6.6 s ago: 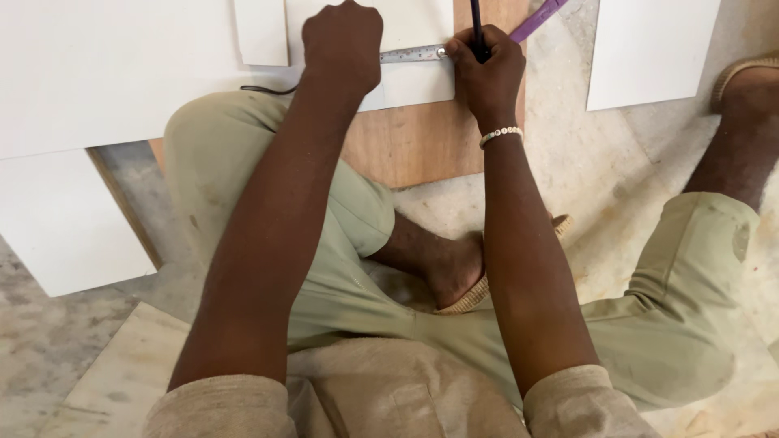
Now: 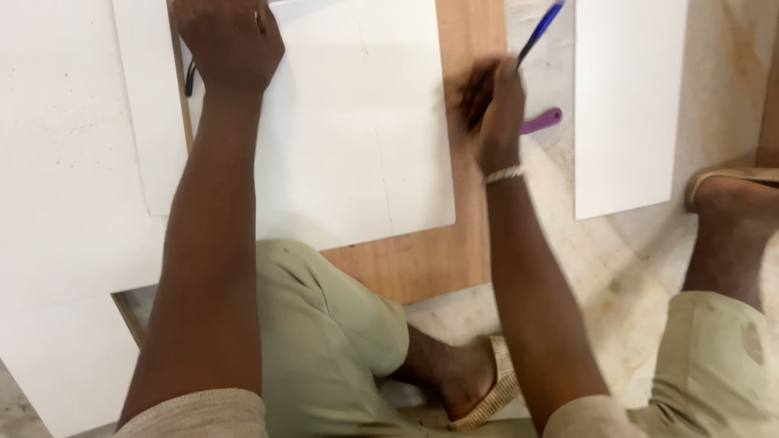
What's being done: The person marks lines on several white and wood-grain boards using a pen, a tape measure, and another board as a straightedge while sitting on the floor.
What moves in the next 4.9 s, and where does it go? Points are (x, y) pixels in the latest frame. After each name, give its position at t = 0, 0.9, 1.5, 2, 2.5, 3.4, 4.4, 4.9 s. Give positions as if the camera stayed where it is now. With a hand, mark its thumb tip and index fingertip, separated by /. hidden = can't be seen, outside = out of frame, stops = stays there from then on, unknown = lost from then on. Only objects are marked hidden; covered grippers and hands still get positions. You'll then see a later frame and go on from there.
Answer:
blue-capped pen: (536, 36) (461, 86) (421, 5) outside outside (401, 6) (457, 136) (467, 143)
white and blue tape measure: hidden (341, 131) (377, 175) (387, 179) (378, 175) (370, 120) (381, 171) (405, 176)
left hand: (241, 4)/(245, 13) (343, 96)/(341, 98) (378, 134)/(367, 137) (371, 147)/(360, 168) (369, 141)/(362, 134) (358, 79)/(357, 67) (363, 169)/(370, 156) (383, 182)/(385, 176)
right hand: (515, 58)/(480, 73) (434, 110)/(425, 111) (395, 35)/(394, 53) (394, 36)/(394, 53) (401, 25)/(402, 47) (386, 41)/(392, 55) (436, 163)/(439, 166) (448, 168)/(453, 158)

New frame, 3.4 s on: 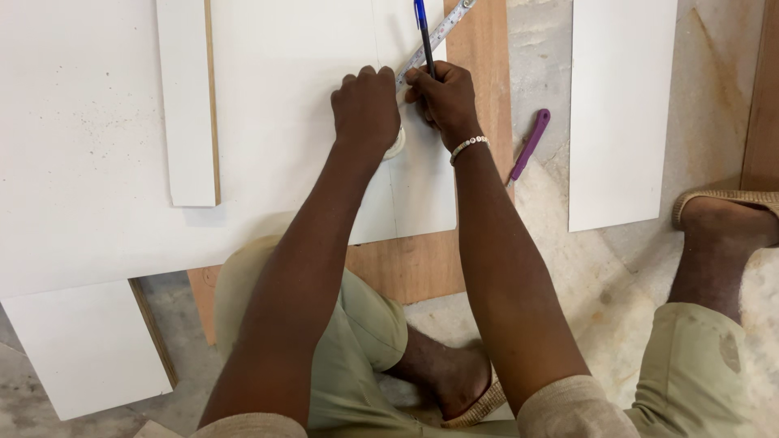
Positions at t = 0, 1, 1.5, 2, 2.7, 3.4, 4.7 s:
blue-capped pen: (426, 41) (472, 156) (482, 163) (477, 159) (481, 160) (492, 160) (529, 173)
white and blue tape measure: (392, 140) (399, 187) (422, 193) (413, 189) (372, 188) (380, 188) (352, 104)
left hand: (383, 103)/(382, 92) (383, 185)/(389, 174) (402, 198)/(404, 193) (391, 195)/(396, 190) (345, 190)/(348, 185) (354, 192)/(358, 190) (335, 99)/(337, 95)
right hand: (411, 71)/(415, 83) (453, 181)/(455, 184) (464, 186)/(467, 177) (458, 180)/(464, 191) (459, 182)/(467, 194) (462, 180)/(468, 190) (501, 182)/(483, 182)

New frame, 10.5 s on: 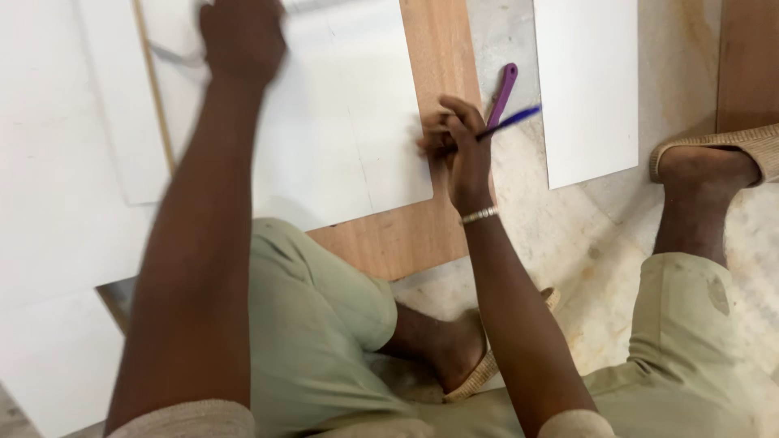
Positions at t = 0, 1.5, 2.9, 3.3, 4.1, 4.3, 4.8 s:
blue-capped pen: (506, 123) (411, 144) (379, 163) (403, 175) (375, 193) (360, 193) (353, 196)
white and blue tape measure: hidden (377, 220) (249, 141) (272, 139) stops
narrow white board strip: (128, 97) (128, 97) (128, 97) (142, 24) (338, 68) (340, 81) (342, 95)
right hand: (452, 117)/(442, 100) (396, 176)/(396, 177) (361, 192)/(365, 181) (382, 200)/(383, 193) (345, 234)/(373, 186) (342, 239)/(365, 188) (343, 232)/(354, 201)

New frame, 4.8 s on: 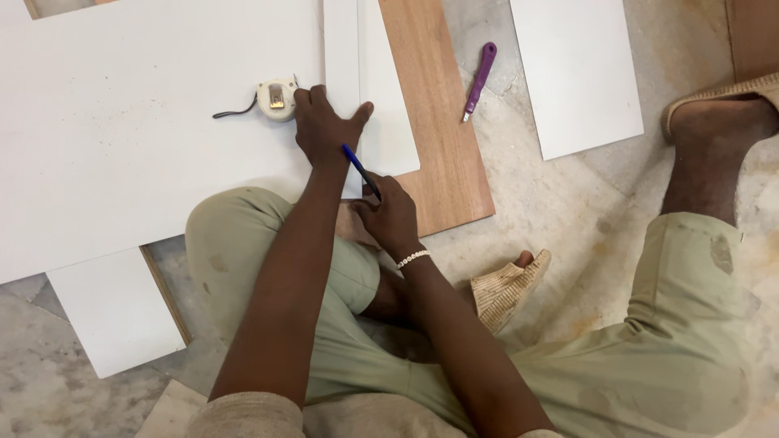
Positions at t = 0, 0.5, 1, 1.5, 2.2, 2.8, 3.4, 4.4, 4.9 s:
blue-capped pen: (363, 172) (358, 180) (353, 188) (356, 189) (355, 191) (369, 188) (405, 171) (356, 190) (355, 191)
narrow white board strip: (342, 75) (347, 88) (351, 140) (352, 146) (349, 109) (352, 133) (346, 146) (353, 153) (353, 155)
left hand: (369, 112)/(326, 98) (370, 111)/(327, 94) (355, 102)/(332, 108) (356, 103)/(333, 108) (365, 114)/(322, 78) (353, 99)/(321, 73) (355, 156)/(335, 114) (359, 152)/(343, 105) (358, 153)/(342, 104)
right hand: (354, 204)/(363, 175) (362, 202)/(363, 176) (360, 200)/(367, 196) (360, 199)/(367, 187) (360, 202)/(365, 190) (367, 197)/(380, 181) (387, 187)/(389, 180) (361, 196)/(369, 186) (367, 199)/(371, 188)

